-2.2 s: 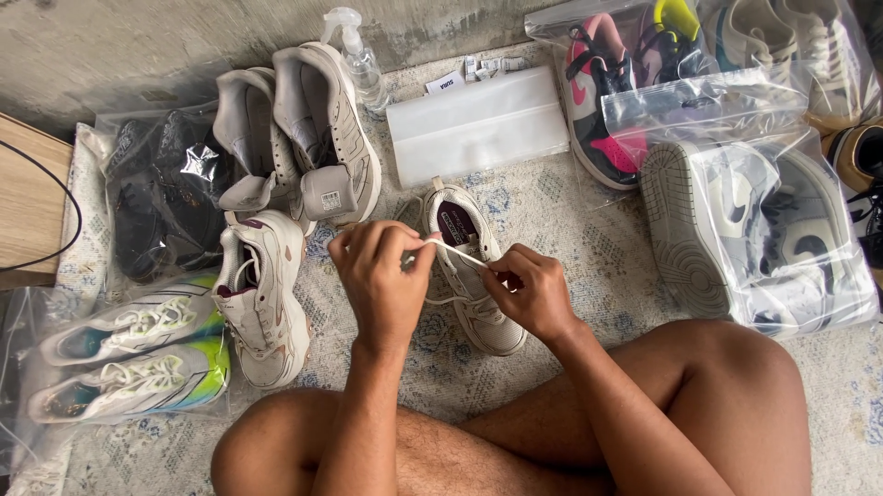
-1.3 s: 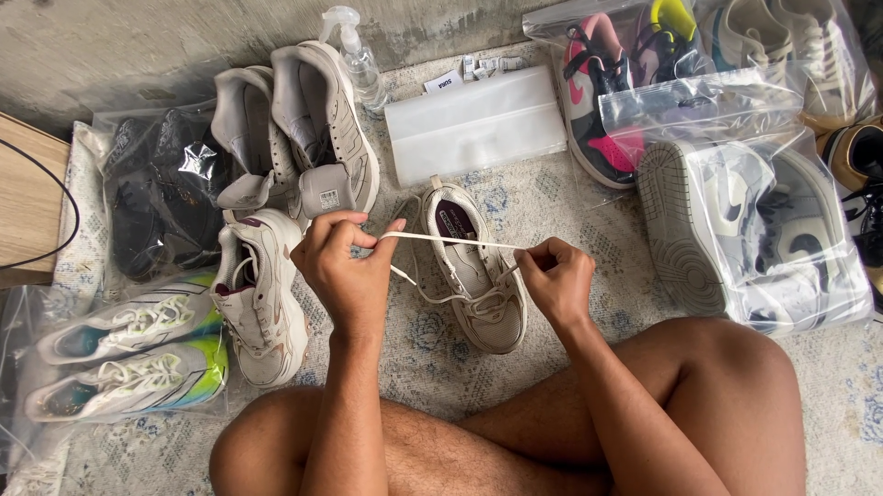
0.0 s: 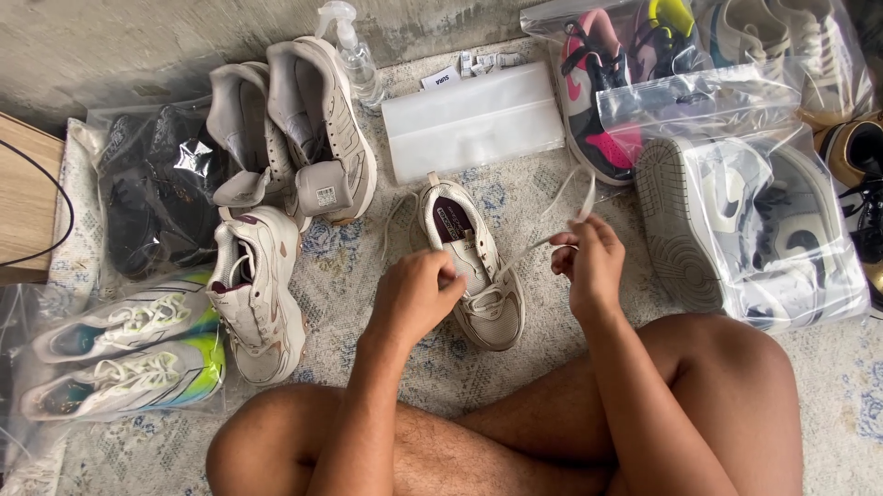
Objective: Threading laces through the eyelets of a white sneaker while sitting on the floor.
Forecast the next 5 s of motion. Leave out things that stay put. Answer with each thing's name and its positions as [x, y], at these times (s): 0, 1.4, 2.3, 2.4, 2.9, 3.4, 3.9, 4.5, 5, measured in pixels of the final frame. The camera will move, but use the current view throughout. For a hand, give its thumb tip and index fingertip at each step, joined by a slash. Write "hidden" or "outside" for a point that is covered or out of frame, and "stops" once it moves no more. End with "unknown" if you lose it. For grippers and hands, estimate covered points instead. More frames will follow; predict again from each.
white shoelace: [524, 255] [497, 278] stops
left hand: [458, 283]/[446, 286] [447, 284]/[449, 280] [473, 313]/[475, 309] [473, 311]/[480, 305] [476, 309]/[474, 309] [486, 290]/[493, 288] [486, 289]/[481, 287] [477, 303]/[477, 300] [476, 310]/[473, 309]
right hand: [578, 220]/[578, 216] [494, 302]/[487, 296] [511, 306]/[502, 303] [507, 309]/[502, 306] [519, 298]/[519, 291] [506, 302]/[513, 305] [502, 299]/[511, 307] [513, 310]/[510, 305] [505, 314]/[506, 307]

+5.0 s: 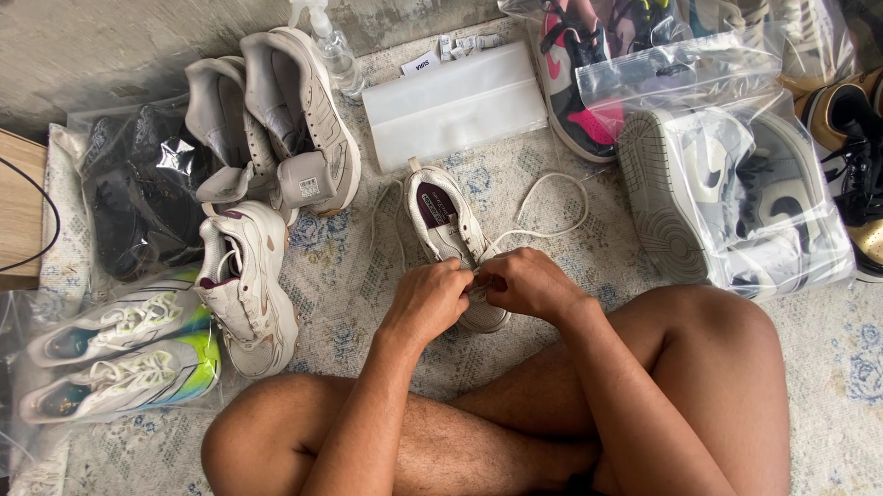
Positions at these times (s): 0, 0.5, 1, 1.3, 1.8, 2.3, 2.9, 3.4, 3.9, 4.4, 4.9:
left hand: [463, 296]/[460, 295] [446, 296]/[442, 297] [452, 293]/[440, 288] [461, 281]/[459, 276] [458, 279]/[459, 276] [458, 279]/[458, 278] [482, 295]/[478, 286] [485, 291]/[474, 290] [483, 285]/[478, 287] [480, 274]/[478, 277] [472, 273]/[475, 271]
right hand: [491, 296]/[491, 289] [490, 294]/[491, 286] [491, 296]/[496, 293] [493, 298]/[494, 292] [489, 294]/[494, 290] [494, 295]/[499, 291] [516, 264]/[512, 256] [515, 276]/[513, 270] [496, 279]/[497, 287] [493, 288]/[493, 292] [494, 280]/[494, 288]

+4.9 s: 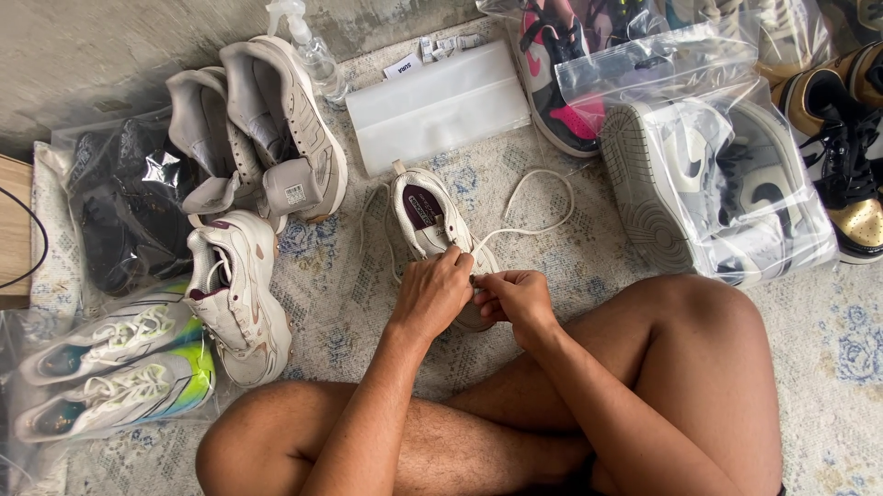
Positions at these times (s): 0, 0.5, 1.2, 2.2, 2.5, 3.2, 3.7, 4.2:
white shoelace: [480, 251] [481, 252] [480, 254] [477, 257] [473, 260] [463, 265] [453, 276] [454, 275]
left hand: [458, 274]/[461, 272] [460, 278]/[464, 271] [462, 279]/[458, 283] [456, 283]/[456, 278] [452, 290]/[458, 275] [433, 288]/[437, 280] [429, 274]/[423, 285] [429, 283]/[426, 281]
right hand: [480, 280]/[481, 288] [481, 286]/[482, 291] [483, 288]/[482, 291] [477, 286]/[477, 290] [477, 286]/[477, 292] [471, 289]/[464, 283] [466, 293]/[464, 286] [458, 298]/[469, 291]

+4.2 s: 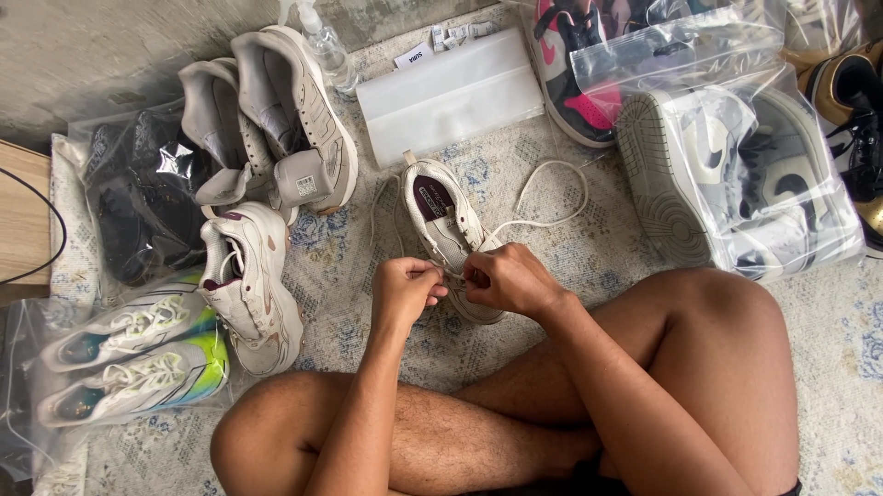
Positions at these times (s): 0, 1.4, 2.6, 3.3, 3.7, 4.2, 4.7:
white shoelace: [462, 266] [463, 266] [482, 256] [482, 258] [469, 263] stops
left hand: [437, 274]/[434, 272] [438, 277]/[438, 273] [477, 278]/[474, 269] [463, 281]/[464, 267] [440, 272]/[435, 281] [441, 265]/[439, 269] [439, 251]/[432, 260]
right hand: [466, 290]/[477, 282] [480, 280]/[481, 272] [491, 245]/[493, 251] [495, 242]/[496, 249] [476, 255]/[478, 256] [470, 264]/[479, 261] [483, 228]/[487, 241]

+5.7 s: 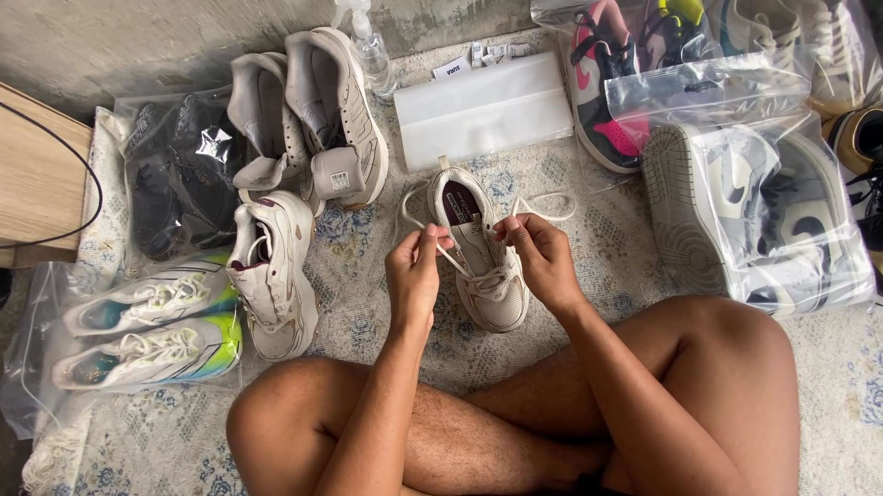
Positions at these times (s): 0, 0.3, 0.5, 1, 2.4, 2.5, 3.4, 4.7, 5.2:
white shoelace: [486, 269] [488, 247] [485, 240] [488, 217] [479, 270] stops
left hand: [431, 228]/[445, 229] [464, 228]/[482, 226] [468, 229]/[482, 223] [466, 216]/[486, 204] [467, 291]/[462, 299] [466, 291]/[461, 297] [467, 291]/[468, 294] [471, 284]/[473, 285] [475, 283]/[470, 292]
right hand: [509, 219]/[494, 230] [508, 216]/[492, 230] [499, 225]/[486, 235] [516, 213]/[499, 223] [485, 301]/[490, 297] [485, 301]/[489, 298] [492, 298]/[489, 292] [487, 306]/[494, 298] [484, 302]/[490, 297]

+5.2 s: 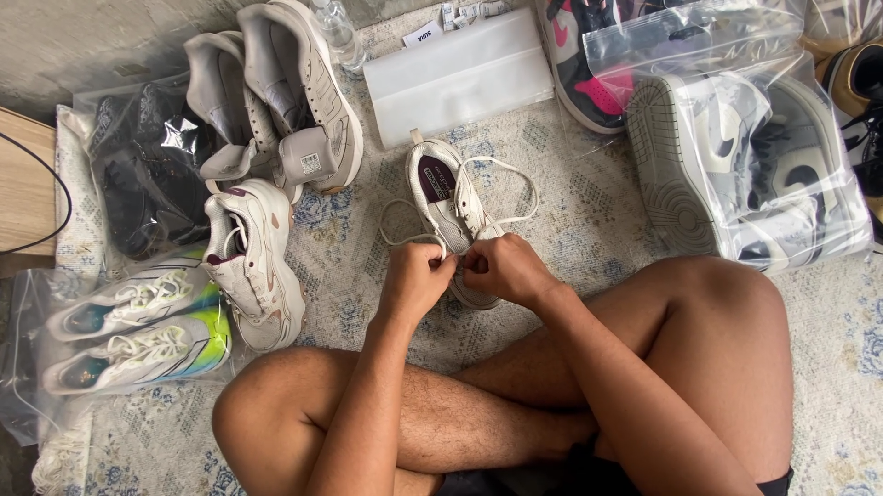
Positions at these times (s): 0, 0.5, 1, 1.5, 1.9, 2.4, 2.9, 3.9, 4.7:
left hand: [454, 261]/[450, 271] [452, 261]/[454, 267] [454, 261]/[444, 267] [459, 261]/[456, 266] [457, 263]/[452, 275] [452, 265]/[454, 266] [465, 278]/[451, 272] [459, 269]/[448, 274] [458, 283]/[446, 275]

